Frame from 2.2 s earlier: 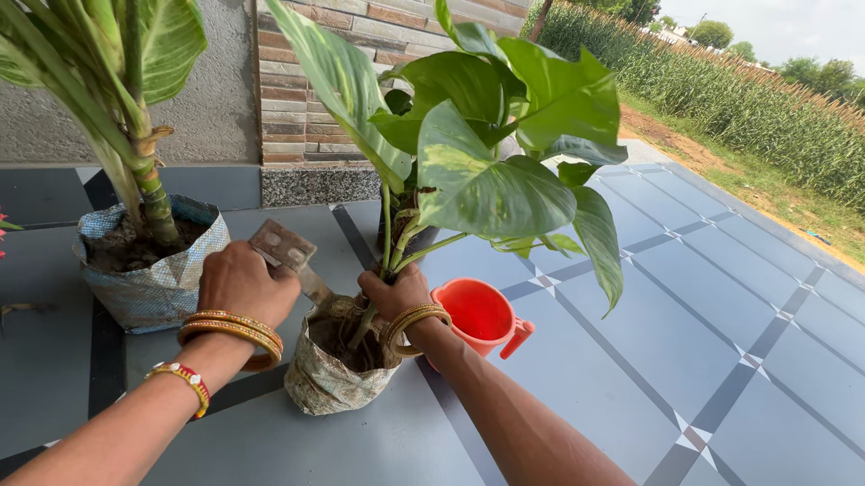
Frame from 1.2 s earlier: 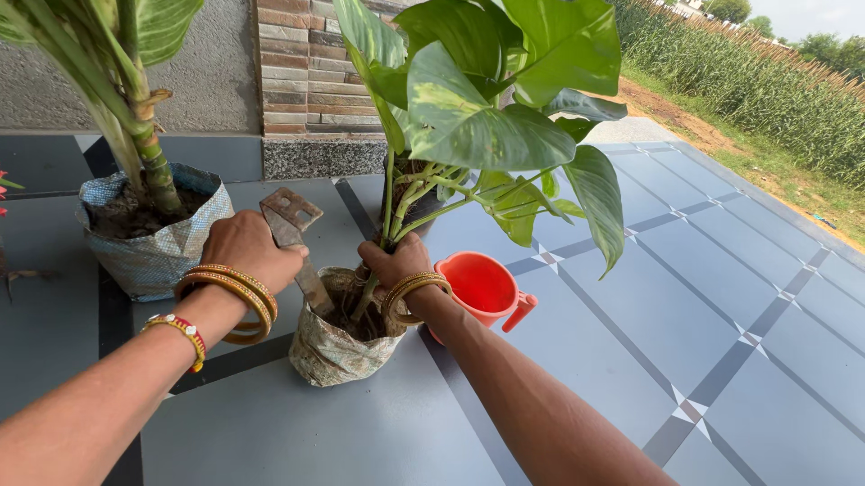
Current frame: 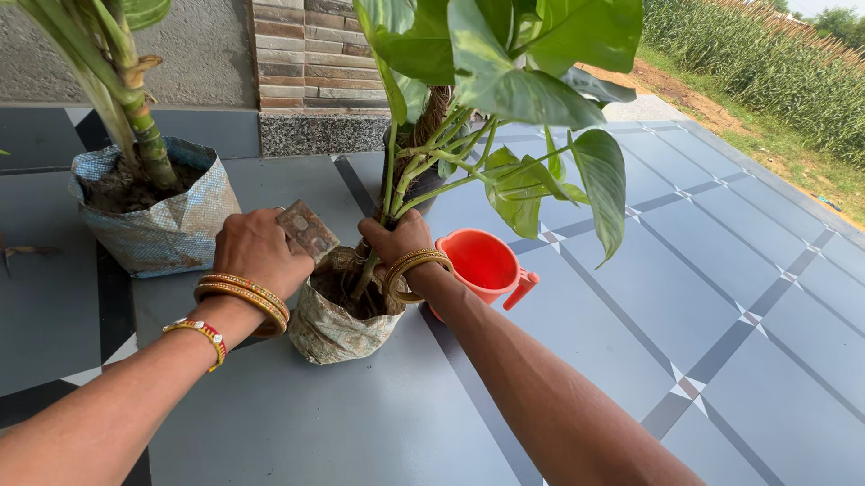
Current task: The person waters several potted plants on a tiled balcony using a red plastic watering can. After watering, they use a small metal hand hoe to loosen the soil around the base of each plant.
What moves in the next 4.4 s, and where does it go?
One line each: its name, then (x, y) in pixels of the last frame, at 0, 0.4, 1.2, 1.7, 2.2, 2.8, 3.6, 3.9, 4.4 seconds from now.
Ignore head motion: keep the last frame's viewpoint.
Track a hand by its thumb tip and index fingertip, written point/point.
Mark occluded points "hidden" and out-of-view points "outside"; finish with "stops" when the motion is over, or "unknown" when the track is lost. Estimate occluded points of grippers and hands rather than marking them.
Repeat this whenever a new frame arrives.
small metal hand hoe: (305, 240) (305, 220) (295, 224) (296, 220) (302, 221) (322, 247) (321, 226) (321, 255) (298, 248)
left hand: (303, 243)/(285, 238) (303, 227)/(279, 229) (300, 239)/(281, 249) (306, 234)/(280, 238) (304, 234)/(272, 231) (320, 248)/(297, 248) (326, 246)/(293, 239) (323, 270)/(287, 265) (306, 263)/(280, 261)

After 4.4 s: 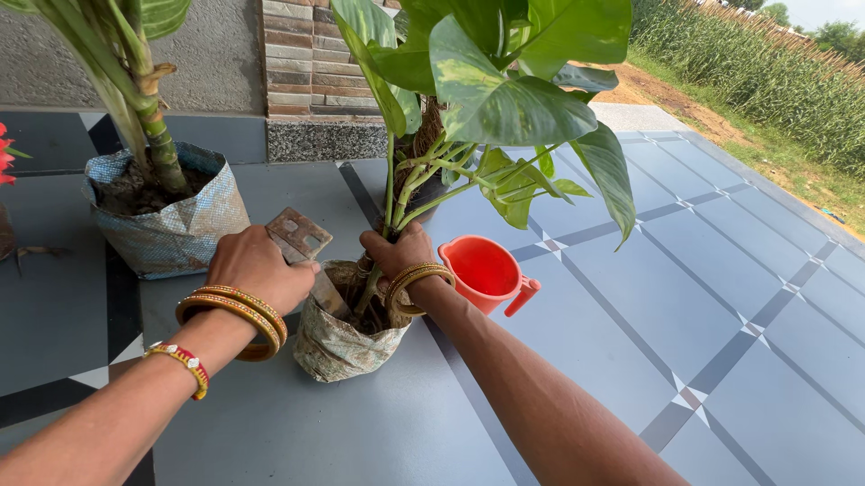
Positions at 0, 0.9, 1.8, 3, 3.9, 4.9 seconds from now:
small metal hand hoe: (303, 254) (324, 263) (335, 252) (408, 271) (410, 274) (367, 281)
pothos plant in a white grow bag: (397, 209) (399, 209) (395, 211) (387, 201) (350, 192) (338, 171)
left hand: (311, 268)/(285, 266) (330, 273)/(304, 280) (350, 264)/(315, 260) (430, 243)/(375, 211) (352, 219)/(358, 204) (374, 188)/(365, 190)
right hand: (364, 237)/(383, 242) (367, 235)/(384, 240) (380, 263)/(395, 242) (384, 283)/(377, 277) (391, 273)/(397, 279) (357, 273)/(368, 270)

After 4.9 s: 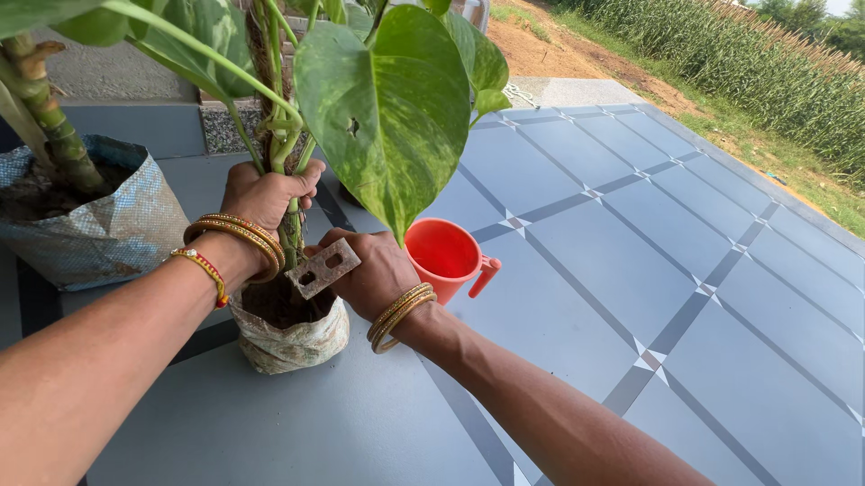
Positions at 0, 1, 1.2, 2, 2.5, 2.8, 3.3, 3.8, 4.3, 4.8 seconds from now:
small metal hand hoe: (323, 270) (348, 258) (331, 282) (329, 295) (330, 289) (330, 286) (347, 280) (345, 264) (358, 271) (360, 267)
pothos plant in a white grow bag: (281, 155) (273, 162) (278, 172) (275, 169) (278, 168) (277, 178) (276, 175) (294, 180) (294, 181) (285, 165)
left hand: (323, 172)/(313, 174) (314, 206)/(303, 207) (317, 207)/(306, 197) (302, 214)/(292, 199) (302, 204)/(286, 193) (302, 216)/(277, 202) (318, 205)/(283, 179) (339, 213)/(331, 215) (341, 218)/(332, 218) (333, 236)/(335, 225)
right hand: (310, 262)/(324, 258) (332, 263)/(334, 248) (333, 287)/(330, 268) (335, 277)/(318, 255) (344, 292)/(328, 265) (331, 295)/(330, 287) (351, 308)/(335, 276) (344, 273)/(346, 295) (347, 277)/(344, 284) (340, 300)/(337, 276)

